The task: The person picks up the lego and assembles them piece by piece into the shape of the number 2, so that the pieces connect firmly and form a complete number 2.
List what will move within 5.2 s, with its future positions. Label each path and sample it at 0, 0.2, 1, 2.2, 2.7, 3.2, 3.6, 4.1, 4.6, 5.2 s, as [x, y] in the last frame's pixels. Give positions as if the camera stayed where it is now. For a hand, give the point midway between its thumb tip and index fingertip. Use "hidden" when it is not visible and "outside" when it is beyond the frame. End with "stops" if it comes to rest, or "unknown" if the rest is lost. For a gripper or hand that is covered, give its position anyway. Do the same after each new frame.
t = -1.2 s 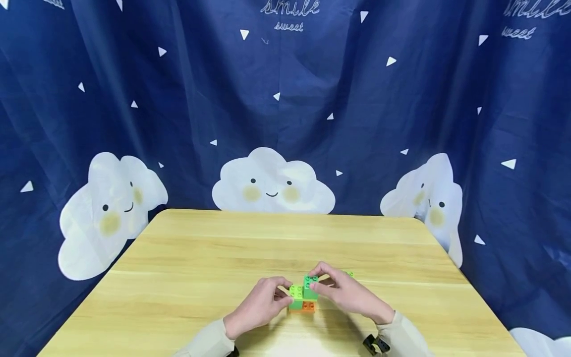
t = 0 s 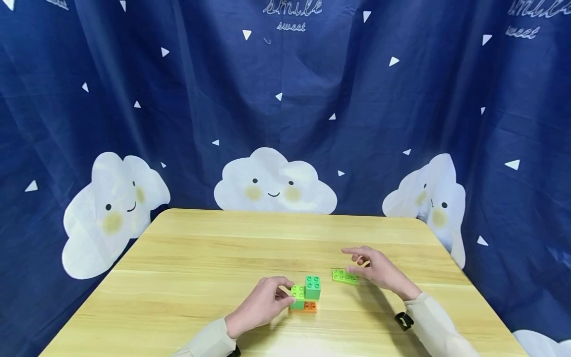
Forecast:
lime green flat lego plate: [344, 276] [344, 276] [344, 278] [333, 259] [319, 264] [310, 272] [308, 277] stops
left hand: [295, 297] [295, 297] [295, 297] [288, 267] [292, 268] [296, 275] [295, 279] [295, 282] stops
right hand: [343, 261] [345, 265] [347, 284] [337, 263] [324, 269] [315, 278] [312, 282] stops

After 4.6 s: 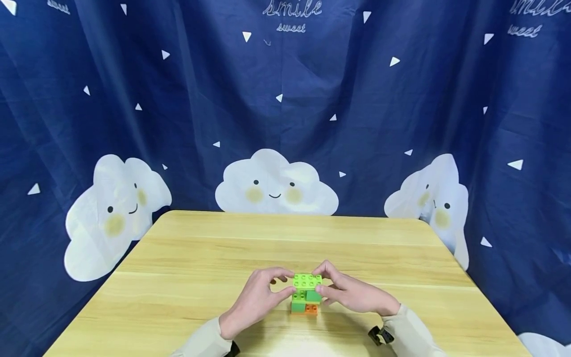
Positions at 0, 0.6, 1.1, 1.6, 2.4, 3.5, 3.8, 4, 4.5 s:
right hand: [314, 286] [315, 287] [316, 288] [315, 288] [324, 294] [319, 291] [317, 288] stops

